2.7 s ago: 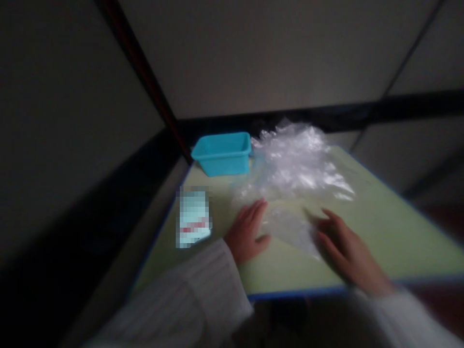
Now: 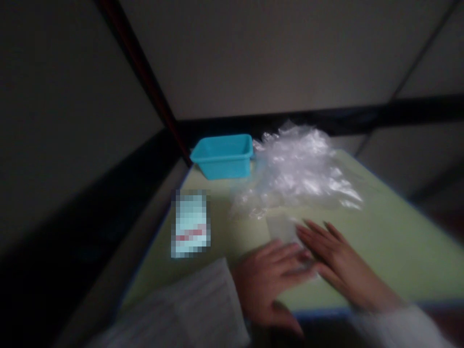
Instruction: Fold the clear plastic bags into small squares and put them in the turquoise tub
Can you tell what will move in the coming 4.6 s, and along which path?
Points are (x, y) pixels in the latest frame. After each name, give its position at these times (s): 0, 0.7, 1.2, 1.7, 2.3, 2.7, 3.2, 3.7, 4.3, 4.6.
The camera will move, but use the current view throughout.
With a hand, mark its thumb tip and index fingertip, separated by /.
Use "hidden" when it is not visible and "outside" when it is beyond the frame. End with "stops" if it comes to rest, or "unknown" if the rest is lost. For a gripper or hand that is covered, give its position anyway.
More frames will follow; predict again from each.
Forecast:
left hand: outside/(318, 273) outside/(318, 279) outside/(320, 286) outside/(323, 282) outside/(318, 281) outside/(317, 278) outside/(319, 281) (289, 263)/(293, 264) (289, 265)/(290, 272) (297, 291)/(291, 272)
right hand: (307, 271)/(295, 235) (305, 268)/(295, 234) (289, 308)/(263, 254) (287, 270)/(262, 235) (281, 244)/(263, 222) (298, 220)/(273, 210) (337, 280)/(318, 266) (330, 284)/(318, 279) (329, 291)/(316, 289) (328, 282)/(311, 278)

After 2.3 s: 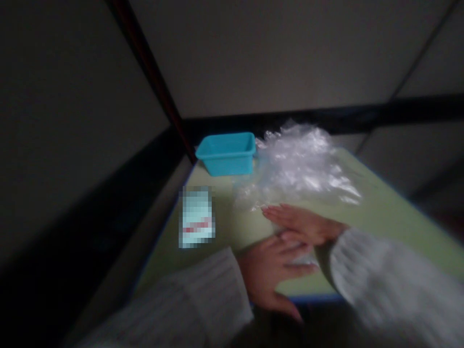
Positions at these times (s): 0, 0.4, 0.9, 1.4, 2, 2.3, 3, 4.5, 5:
folded clear plastic bag: (296, 243) (294, 238) (294, 239) (294, 243) (293, 243) (293, 241) (299, 242) (299, 227) (299, 225)
left hand: (305, 332)/(317, 270) (305, 332)/(316, 268) (304, 336)/(318, 270) (290, 253)/(293, 254) (289, 255)/(290, 262) (297, 279)/(291, 262) (295, 269)/(296, 265) (284, 238)/(284, 218) (283, 234)/(281, 213)
right hand: (282, 237)/(265, 216) (299, 213)/(274, 205) (334, 268)/(317, 255) (327, 273)/(316, 269) (327, 277)/(315, 278) (326, 270)/(310, 268) (315, 272)/(304, 260) (313, 233)/(312, 238) (313, 230)/(317, 214)

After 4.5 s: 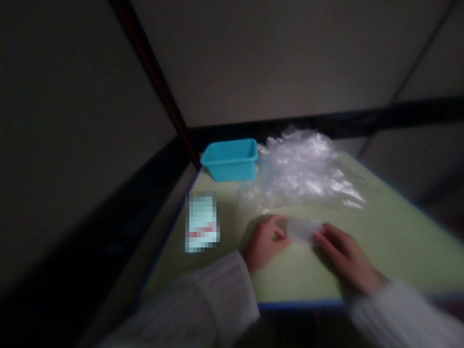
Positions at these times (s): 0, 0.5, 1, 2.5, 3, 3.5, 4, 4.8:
left hand: (288, 242)/(287, 223) (286, 239)/(284, 217) (285, 237)/(284, 218) (311, 269)/(300, 227) (307, 268)/(300, 228) (301, 266)/(300, 227) (292, 257)/(295, 221) (291, 236)/(290, 239)
right hand: (316, 238)/(315, 242) (316, 234)/(320, 218) (297, 251)/(292, 225) (293, 254)/(295, 224) (292, 255)/(294, 222) (296, 256)/(295, 222) (311, 248)/(302, 241) (314, 234)/(311, 237)

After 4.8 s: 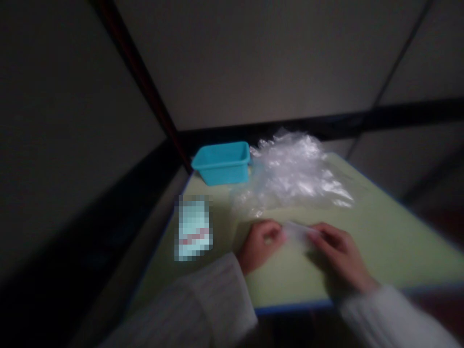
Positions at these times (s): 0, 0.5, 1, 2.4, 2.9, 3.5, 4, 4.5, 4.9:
folded clear plastic bag: (298, 235) (298, 239) (294, 242) (294, 235) (293, 237) (295, 238) (293, 238) (299, 234) (315, 230)
turquoise plastic tub: (222, 162) (222, 162) (222, 162) (222, 162) (222, 162) (223, 164) (223, 168) (233, 157) (259, 176)
left hand: (285, 238)/(285, 241) (289, 245)/(286, 225) (286, 245)/(290, 232) (270, 226)/(270, 219) (228, 184)/(223, 177) (217, 178)/(218, 173) (215, 177)/(217, 176) (219, 179)/(222, 177) (237, 197)/(234, 196)
right hand: (307, 235)/(305, 238) (307, 232)/(305, 223) (302, 236)/(301, 221) (299, 241)/(295, 226) (299, 244)/(293, 227) (301, 243)/(295, 229) (301, 242)/(294, 230) (306, 239)/(304, 225) (323, 230)/(325, 218)

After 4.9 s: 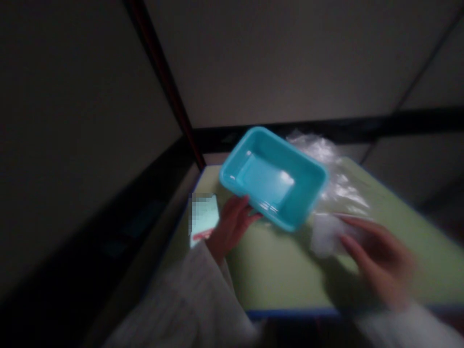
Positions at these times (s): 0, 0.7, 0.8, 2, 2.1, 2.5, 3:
folded clear plastic bag: (330, 236) (293, 207) (293, 211) (278, 196) (277, 192) (275, 195) (281, 192)
turquoise plastic tub: (273, 178) (292, 201) stops
left hand: (251, 197)/(247, 196) (263, 207)/(266, 201) (264, 207)/(266, 203) (262, 203)/(265, 200) (262, 203)/(264, 200) (263, 203)/(264, 202) (264, 203)/(265, 204)
right hand: (338, 237)/(340, 224) (305, 202)/(287, 192) (303, 206)/(282, 190) (279, 205)/(276, 190) (277, 205)/(275, 188) (283, 207)/(278, 195) (279, 223)/(272, 214)

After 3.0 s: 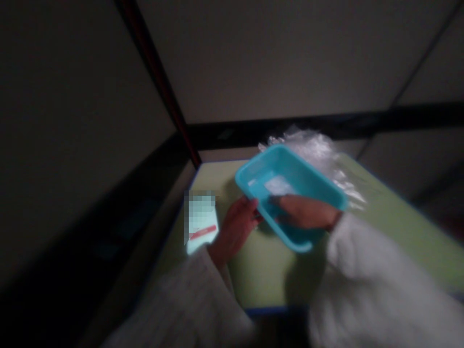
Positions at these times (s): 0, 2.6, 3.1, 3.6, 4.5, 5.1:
folded clear plastic bag: (279, 189) hidden hidden hidden (233, 169) (233, 169)
turquoise plastic tub: (291, 198) (227, 167) stops
crumpled clear plastic bag: (272, 205) (272, 205) (272, 205) (272, 205) (274, 196) (286, 190)
left hand: (263, 200)/(264, 201) (349, 309)/(339, 311) unknown

